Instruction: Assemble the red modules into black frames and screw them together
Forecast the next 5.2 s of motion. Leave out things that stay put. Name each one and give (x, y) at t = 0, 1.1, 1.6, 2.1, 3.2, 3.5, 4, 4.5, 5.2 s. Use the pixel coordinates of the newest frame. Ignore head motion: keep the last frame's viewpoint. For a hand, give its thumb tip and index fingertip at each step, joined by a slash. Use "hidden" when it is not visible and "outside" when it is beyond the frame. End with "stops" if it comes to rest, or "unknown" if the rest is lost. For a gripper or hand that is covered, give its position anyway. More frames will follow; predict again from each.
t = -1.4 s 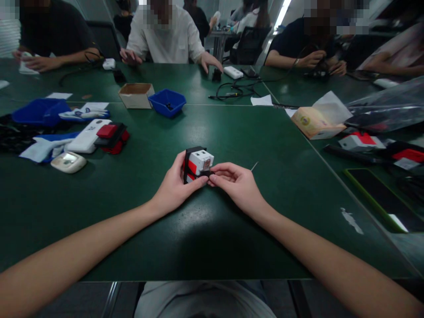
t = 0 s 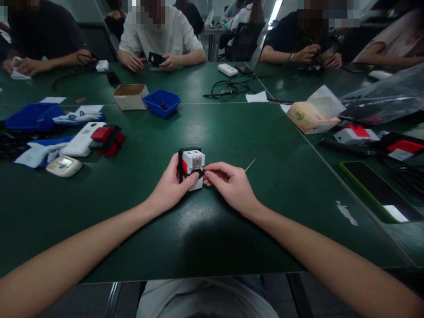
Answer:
screwdriver with amber handle: (247, 169) (247, 169) (237, 156) (222, 162) (224, 181) (220, 183) stops
left hand: (200, 173)/(194, 156) (194, 163)/(189, 156) (196, 163)/(189, 154) (194, 162)/(186, 153) (194, 164)/(187, 155) (194, 164)/(188, 155) stops
right hand: (203, 174)/(202, 172) (221, 177)/(232, 172) (224, 169)/(229, 166) (224, 165)/(219, 160) (225, 196)/(221, 188) (226, 198)/(223, 193) (224, 196)/(225, 188) (226, 189)/(218, 186) (224, 188)/(219, 189)

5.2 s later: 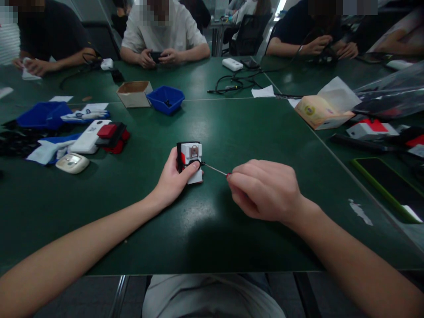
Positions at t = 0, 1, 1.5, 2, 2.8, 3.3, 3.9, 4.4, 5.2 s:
screwdriver with amber handle: (229, 176) (232, 171) (233, 167) (229, 172) (229, 175) (228, 178) (218, 189) stops
right hand: (230, 184)/(226, 185) (233, 174)/(232, 175) (232, 174)/(230, 163) (232, 178)/(227, 179) (231, 181)/(225, 181) (228, 183)/(228, 187) (220, 198)/(215, 198) (217, 198)/(216, 196) (221, 200)/(215, 195)

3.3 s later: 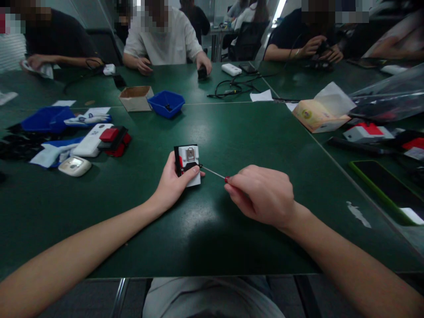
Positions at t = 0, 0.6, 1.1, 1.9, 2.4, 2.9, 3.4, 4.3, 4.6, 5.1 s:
screwdriver with amber handle: (227, 180) (218, 191) (217, 189) (218, 190) (217, 189) (216, 191) (217, 190) (220, 189) (219, 188) (214, 192)
right hand: (227, 185)/(227, 189) (219, 200)/(214, 200) (216, 200)/(215, 198) (220, 202)/(214, 197) (218, 205)/(214, 197) (220, 202)/(214, 197) (213, 199)/(217, 196) (216, 203)/(215, 191) (214, 200)/(219, 194) (215, 201)/(209, 196)

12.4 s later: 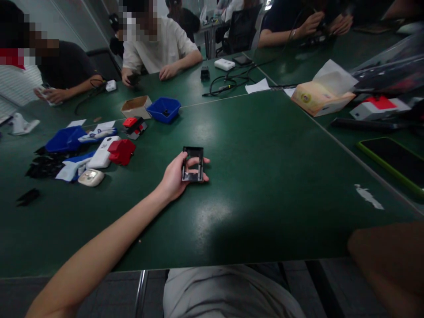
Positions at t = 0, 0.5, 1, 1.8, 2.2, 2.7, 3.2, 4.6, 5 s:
screwdriver with amber handle: hidden (236, 143) (224, 159) (227, 161) (228, 160) (230, 159) (232, 158) (230, 158) (234, 156)
black rectangular frame: (193, 164) (222, 178) (222, 181) (225, 178) stops
red module: (121, 152) (121, 152) (121, 152) (124, 152) (166, 161) (200, 175) (207, 177) stops
small black bracket with screws: hidden hidden hidden hidden hidden (127, 155) (127, 155) (192, 172) (192, 176)
left hand: (189, 150)/(198, 155) (217, 168)/(220, 159) (206, 166)/(207, 160) (125, 142)/(110, 141) (164, 148)/(153, 148) (208, 183)/(203, 159) (211, 194)/(208, 159) (199, 176)/(196, 166) (194, 174)/(195, 170)

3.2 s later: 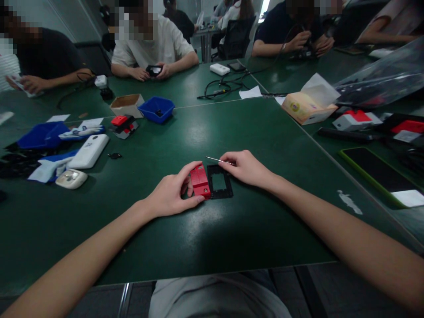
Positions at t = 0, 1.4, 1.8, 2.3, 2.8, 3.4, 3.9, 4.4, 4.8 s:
screwdriver with amber handle: (225, 163) (223, 163) (228, 161) (232, 176) stops
small black bracket with screws: (115, 155) (184, 176) (185, 181) (184, 182) (181, 181) (178, 179) (183, 179) stops
left hand: (203, 199)/(201, 163) (192, 180)/(190, 169) (186, 178)/(188, 173) (188, 176)/(190, 176) (185, 174)/(189, 172) (184, 177)/(186, 173) (182, 190)/(185, 186) (187, 187)/(187, 188) (185, 184)/(185, 186)
right hand: (219, 163)/(218, 168) (219, 164)/(218, 168) (225, 160)/(231, 167) (225, 163)/(234, 169) (225, 164)/(233, 169) (226, 164)/(233, 169) (225, 164)/(233, 170) (226, 164)/(233, 170) (223, 161)/(225, 163)

